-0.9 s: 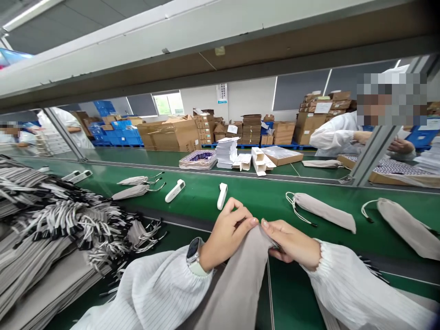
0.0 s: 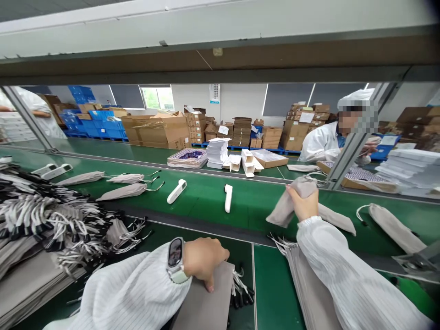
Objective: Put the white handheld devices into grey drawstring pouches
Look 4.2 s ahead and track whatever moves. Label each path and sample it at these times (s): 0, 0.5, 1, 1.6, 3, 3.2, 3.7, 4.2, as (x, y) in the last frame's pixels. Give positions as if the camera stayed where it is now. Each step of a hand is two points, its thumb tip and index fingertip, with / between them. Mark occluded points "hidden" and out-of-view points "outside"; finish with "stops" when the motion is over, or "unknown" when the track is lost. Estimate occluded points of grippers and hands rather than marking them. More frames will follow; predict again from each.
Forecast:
grey drawstring pouch: (290, 202) (368, 228) stops
white handheld device: (228, 197) (232, 199) (248, 188) (264, 201) hidden hidden hidden hidden
grey drawstring pouch: (206, 303) (246, 278) (248, 284) (256, 277) (272, 210) (282, 214) (339, 219) (339, 219)
white handheld device: (177, 191) (177, 191) (177, 191) (177, 191) (177, 191) (177, 191) (234, 202) (253, 184)
grey drawstring pouch: hidden hidden hidden hidden (262, 294) (262, 294) (242, 282) (256, 277)
left hand: (209, 297)/(224, 265) (236, 249)/(241, 246) (253, 253)/(243, 250) (254, 229)/(250, 235) (247, 228)/(246, 238) (245, 244)/(245, 238) (231, 246)/(237, 246) (256, 240)/(250, 239)
right hand: (283, 189)/(295, 185) (239, 203)/(241, 195) (253, 195)/(261, 179) (266, 190)/(261, 190) (271, 195)/(281, 180) (286, 191)/(300, 183) (241, 212)/(244, 210) (256, 195)/(265, 172)

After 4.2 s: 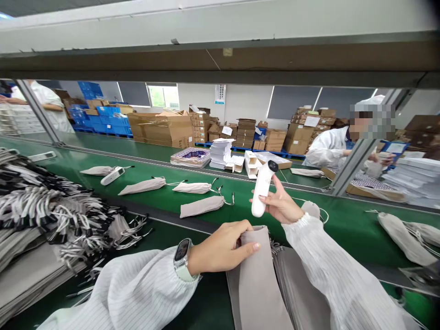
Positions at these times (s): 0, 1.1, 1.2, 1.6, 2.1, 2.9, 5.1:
grey drawstring pouch: (261, 284) (256, 271) (266, 275) (284, 281) (300, 217) (331, 232) (331, 232)
white handheld device: (113, 175) (113, 175) (113, 175) (113, 175) (113, 175) (113, 175) (199, 190)
left hand: (259, 245)/(253, 243) (253, 229)/(247, 232) (257, 240)/(246, 250) (249, 234)/(243, 263) (261, 306)/(265, 287) (235, 244)/(240, 240) (236, 256)/(244, 248)
right hand: (260, 198)/(270, 175) (273, 213)/(263, 222) (283, 209)/(276, 211) (258, 274)/(243, 246) (297, 212)/(306, 202) (242, 255)/(235, 229) (210, 203)/(211, 198)

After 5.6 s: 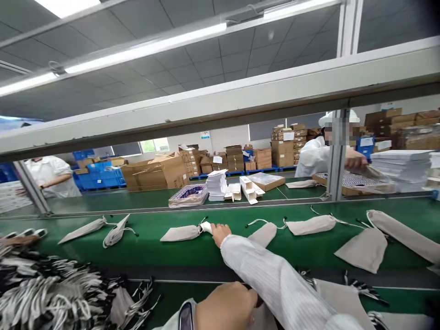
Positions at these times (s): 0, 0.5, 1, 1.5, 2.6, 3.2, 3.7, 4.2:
white handheld device: (208, 227) (284, 231) hidden hidden hidden hidden hidden hidden
grey drawstring pouch: (263, 319) (283, 317) (277, 309) (310, 321) (318, 251) stops
left hand: (251, 313)/(255, 312) (275, 281)/(275, 289) (269, 257)/(267, 267) (284, 284)/(269, 321) (259, 314)/(274, 300) (258, 314)/(271, 304) (291, 319)/(280, 294) (256, 324)/(249, 304)
right hand: (211, 232)/(213, 226) (275, 233)/(275, 201) (271, 241)/(269, 269) (294, 215)/(289, 224) outside/(286, 300) (302, 244)/(288, 232) (297, 303)/(282, 289) (292, 308)/(285, 294)

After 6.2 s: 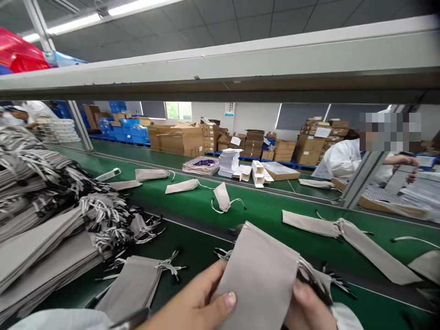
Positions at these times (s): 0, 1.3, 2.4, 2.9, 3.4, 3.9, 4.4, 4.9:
stack of grey pouches: (258, 280) hidden (255, 294) stops
left hand: (229, 284)/(234, 256) outside/(251, 312) (180, 285)/(176, 272) (267, 264)/(264, 253) (264, 266)/(260, 262) stops

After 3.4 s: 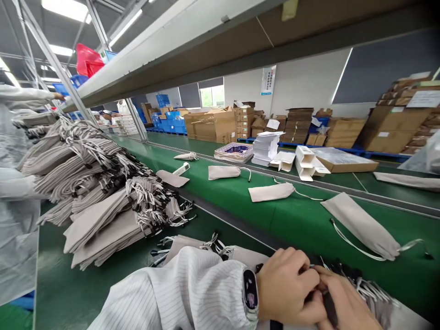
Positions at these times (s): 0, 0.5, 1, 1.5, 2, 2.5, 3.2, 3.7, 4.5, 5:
grey drawstring pouch: (172, 178) (172, 178) (172, 178) (172, 178) (172, 178) (172, 178) (200, 189) (274, 200) stops
white handheld device: (181, 170) (181, 170) (181, 170) (181, 170) (181, 170) (181, 170) (181, 170) (181, 170) (231, 190) hidden
left hand: (318, 297)/(311, 288) (317, 296)/(309, 289) (318, 295)/(309, 288) (318, 296)/(309, 287) (318, 295)/(309, 287) (315, 281)/(306, 279) (220, 185)/(217, 182) (304, 266)/(303, 261) unknown
right hand: (320, 295)/(315, 281) (319, 295)/(311, 282) (319, 297)/(311, 283) (320, 298)/(313, 286) (318, 295)/(311, 284) (317, 295)/(311, 286) (317, 294)/(312, 288) (317, 295)/(308, 285) (228, 193)/(233, 192) (346, 225)/(356, 189)

